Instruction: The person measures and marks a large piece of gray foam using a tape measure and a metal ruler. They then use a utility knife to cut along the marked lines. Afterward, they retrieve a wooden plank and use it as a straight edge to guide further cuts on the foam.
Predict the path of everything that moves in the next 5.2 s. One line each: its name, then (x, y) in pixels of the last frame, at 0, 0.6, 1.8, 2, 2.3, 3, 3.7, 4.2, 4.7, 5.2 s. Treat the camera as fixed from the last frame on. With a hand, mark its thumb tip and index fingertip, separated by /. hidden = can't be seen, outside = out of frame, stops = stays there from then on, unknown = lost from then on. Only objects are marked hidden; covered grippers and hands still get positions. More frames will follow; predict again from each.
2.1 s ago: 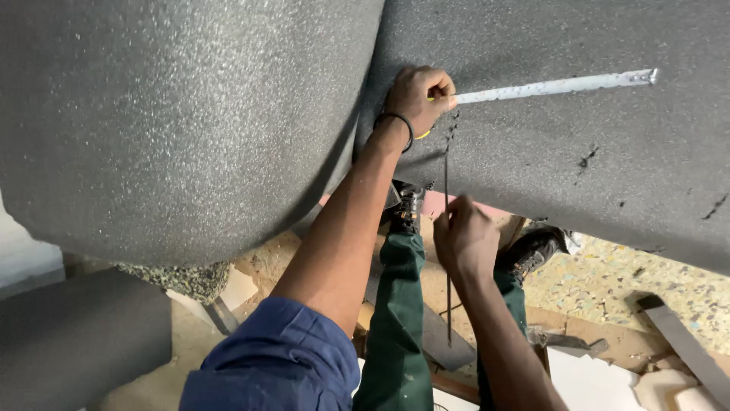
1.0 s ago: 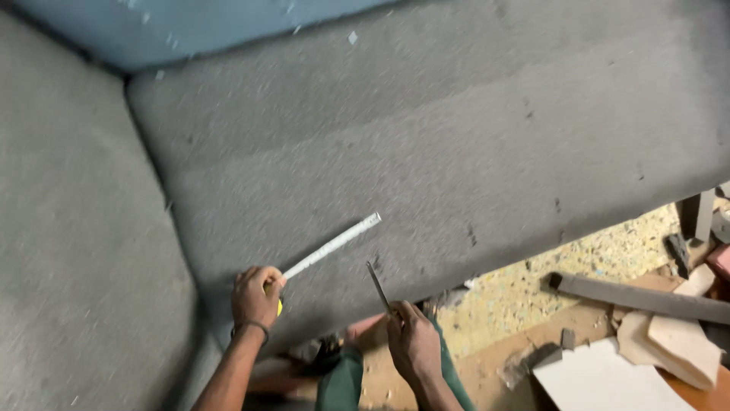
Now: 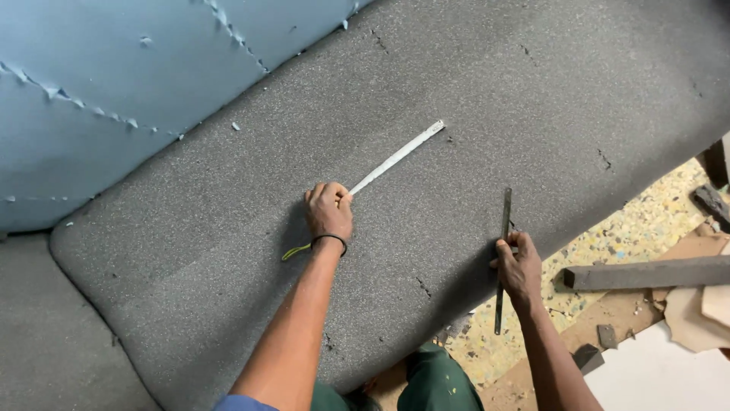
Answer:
yellow tape measure with white tape: (379, 171) (379, 172) (380, 167) (381, 167) (378, 166) (365, 151) (305, 74) stops
thin metal hacksaw blade: (503, 260) (412, 223) (383, 221) (383, 222) (387, 226) (414, 230) (424, 221) (421, 220) (422, 218) (322, 135)
left hand: (349, 196)/(343, 198) (349, 197)/(343, 200) (348, 195)/(343, 200) (350, 195)/(344, 199) (348, 194)/(343, 198) (337, 192)/(332, 199) (274, 102)/(274, 105) (279, 100)/(273, 102) stops
right hand: (498, 241)/(501, 241) (414, 230)/(417, 225) (388, 227)/(387, 226) (387, 226)/(387, 226) (392, 233)/(391, 233) (412, 232)/(418, 239) (423, 218)/(425, 225) (420, 218)/(421, 224) (420, 216)/(422, 221) (322, 143)/(309, 119)

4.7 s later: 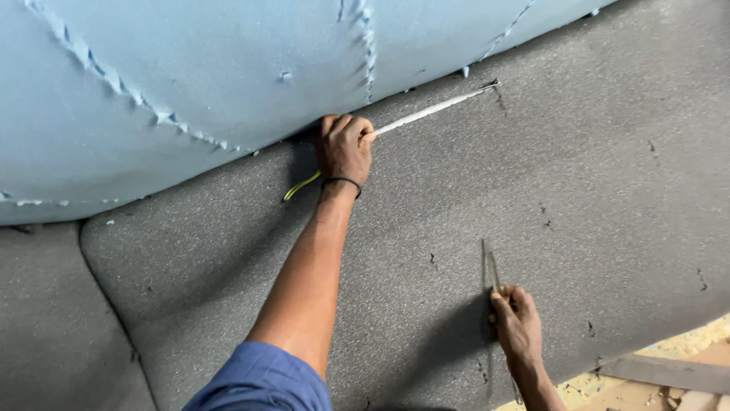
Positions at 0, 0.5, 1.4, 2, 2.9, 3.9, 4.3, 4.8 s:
yellow tape measure with white tape: (413, 118) (411, 117) (413, 116) (411, 116) (412, 120) (298, 164) (302, 167) (303, 169)
thin metal hacksaw blade: (497, 297) (424, 195) (399, 162) (421, 180) (453, 207) (456, 206) (457, 207) (396, 231)
left hand: (374, 133)/(368, 137) (370, 132)/(365, 135) (374, 132)/(365, 137) (373, 132)/(364, 137) (372, 136)/(365, 141) (256, 180)/(247, 183) (259, 183)/(252, 187) (258, 188)/(255, 187)
right hand: (495, 294)/(495, 299) (422, 204)/(413, 172) (411, 177)/(394, 154) (423, 193)/(415, 172) (426, 189)/(441, 203) (427, 189)/(444, 203) (425, 188)/(446, 203) (390, 220)/(378, 223)

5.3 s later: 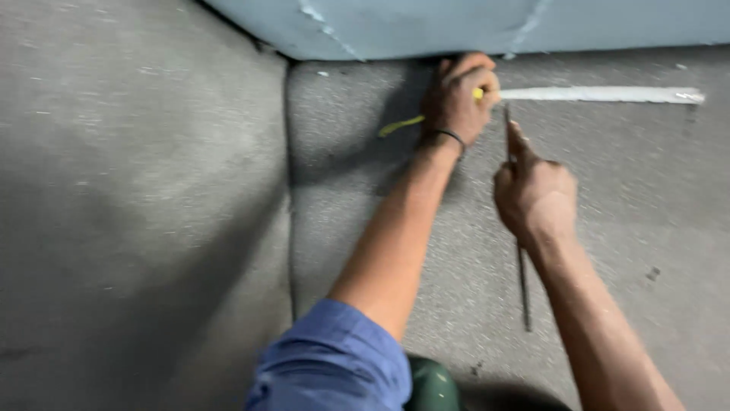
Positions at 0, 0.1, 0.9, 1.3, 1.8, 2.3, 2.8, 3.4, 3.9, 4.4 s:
yellow tape measure with white tape: (565, 94) (564, 95) (560, 91) (562, 92) (559, 92) (562, 92) (474, 101) (420, 83) stops
thin metal hacksaw blade: (517, 217) (517, 214) (534, 235) (523, 208) (526, 248) (508, 228) (514, 247) stops
left hand: (495, 91)/(490, 96) (493, 94)/(489, 97) (485, 91)/(481, 96) (486, 90)/(485, 94) (489, 94)/(484, 94) (491, 93)/(488, 90) (411, 87)/(416, 99) (366, 86)/(363, 87) stops
right hand: (508, 167)/(512, 126) (511, 165)/(510, 126) (512, 174)/(504, 139) (516, 156)/(511, 117) (515, 196)/(512, 156) (509, 191)/(517, 151) (511, 209)/(508, 220) (495, 206)/(504, 222) (494, 201)/(510, 222) (493, 203)/(504, 220)

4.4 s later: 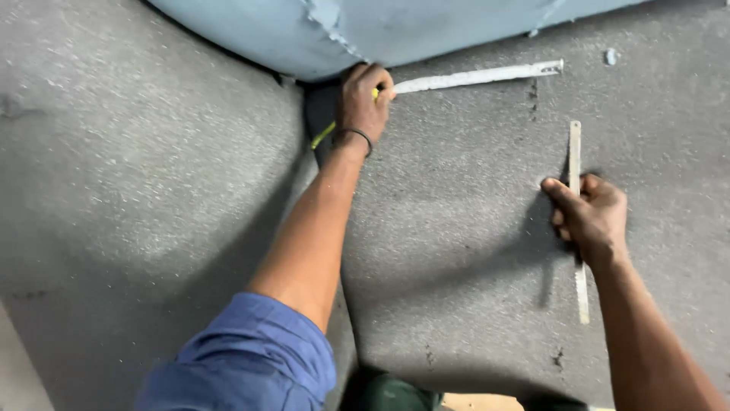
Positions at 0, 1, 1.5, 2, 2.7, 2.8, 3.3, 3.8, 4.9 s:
yellow tape measure with white tape: (451, 80) (429, 92) (429, 92) (429, 92) (429, 88) (425, 89) (429, 90) (429, 89) (426, 86)
thin metal hacksaw blade: (578, 220) (574, 221) (573, 220) (550, 218) (420, 195) (444, 184) (496, 150) (433, 198) (397, 196)
left hand: (389, 90)/(387, 91) (376, 103)/(373, 103) (375, 106)/(371, 107) (375, 105)/(368, 104) (377, 101)/(368, 103) stops
right hand: (548, 183)/(563, 198) (544, 180)/(564, 197) (543, 180)/(564, 200) (563, 168)/(537, 187) (412, 156)/(414, 132) (439, 148)/(444, 126) (495, 125)/(494, 114) (427, 163)/(418, 134) (386, 161)/(380, 120)

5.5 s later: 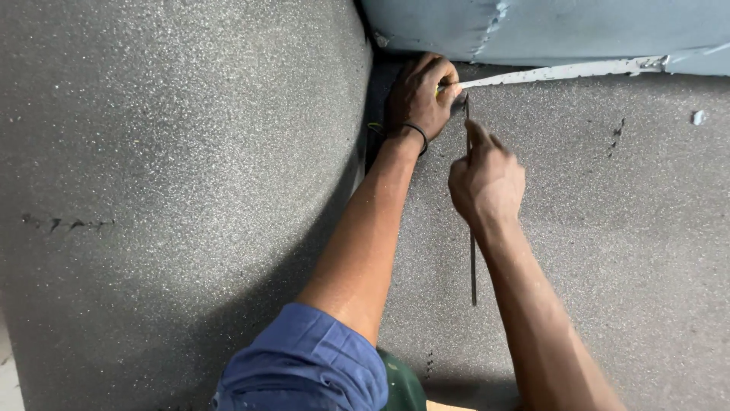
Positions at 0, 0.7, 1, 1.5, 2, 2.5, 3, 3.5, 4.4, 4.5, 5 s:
yellow tape measure with white tape: (528, 75) (533, 73) (524, 73) (469, 206) outside outside outside outside outside outside outside
thin metal hacksaw blade: (471, 203) (511, 271) (557, 315) (550, 311) outside outside outside outside outside outside outside
left hand: (457, 88)/(449, 89) (465, 84)/(455, 86) (461, 82)/(452, 86) (436, 251)/(438, 246) outside outside outside outside outside outside outside
right hand: (476, 168)/(469, 120) (515, 248)/(531, 224) (541, 284)/(541, 310) (523, 279)/(532, 298) outside outside outside outside outside outside outside

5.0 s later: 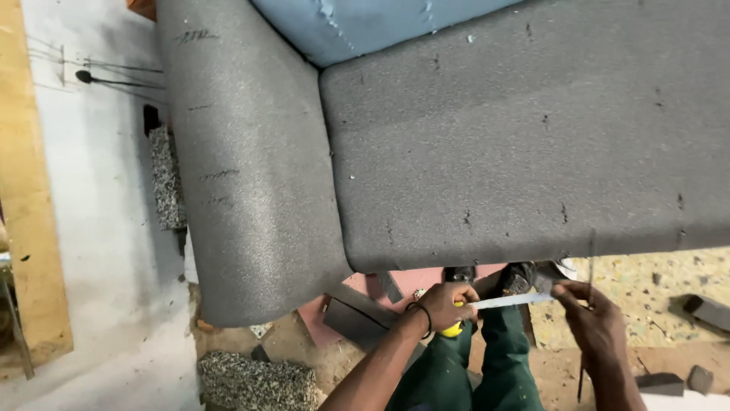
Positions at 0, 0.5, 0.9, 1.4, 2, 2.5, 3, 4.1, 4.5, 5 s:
yellow tape measure with white tape: (490, 304) (481, 223) (453, 165) (460, 132) (469, 130) (473, 131) (471, 129) (474, 116) (474, 118) (394, 144)
thin metal hacksaw blade: (589, 311) (594, 225) (567, 231) (561, 216) (562, 218) (488, 187) (467, 188) (464, 182) (469, 200) (483, 202)
left hand: (473, 311)/(477, 308) (443, 232)/(441, 225) (417, 175)/(416, 173) (427, 143)/(426, 142) (435, 141)/(433, 139) (437, 140)/(434, 138) (436, 139)/(433, 139) (436, 135)/(433, 137) (436, 136)/(433, 137) (362, 147)/(364, 150)
right hand: (555, 288)/(556, 290) (566, 206)/(572, 207) (559, 196)/(554, 215) (538, 205)/(545, 217) (538, 206)/(546, 218) (480, 187)/(482, 180) (460, 171)/(456, 152) (458, 160)/(455, 142) (464, 180)/(462, 159) (479, 193)/(481, 196)

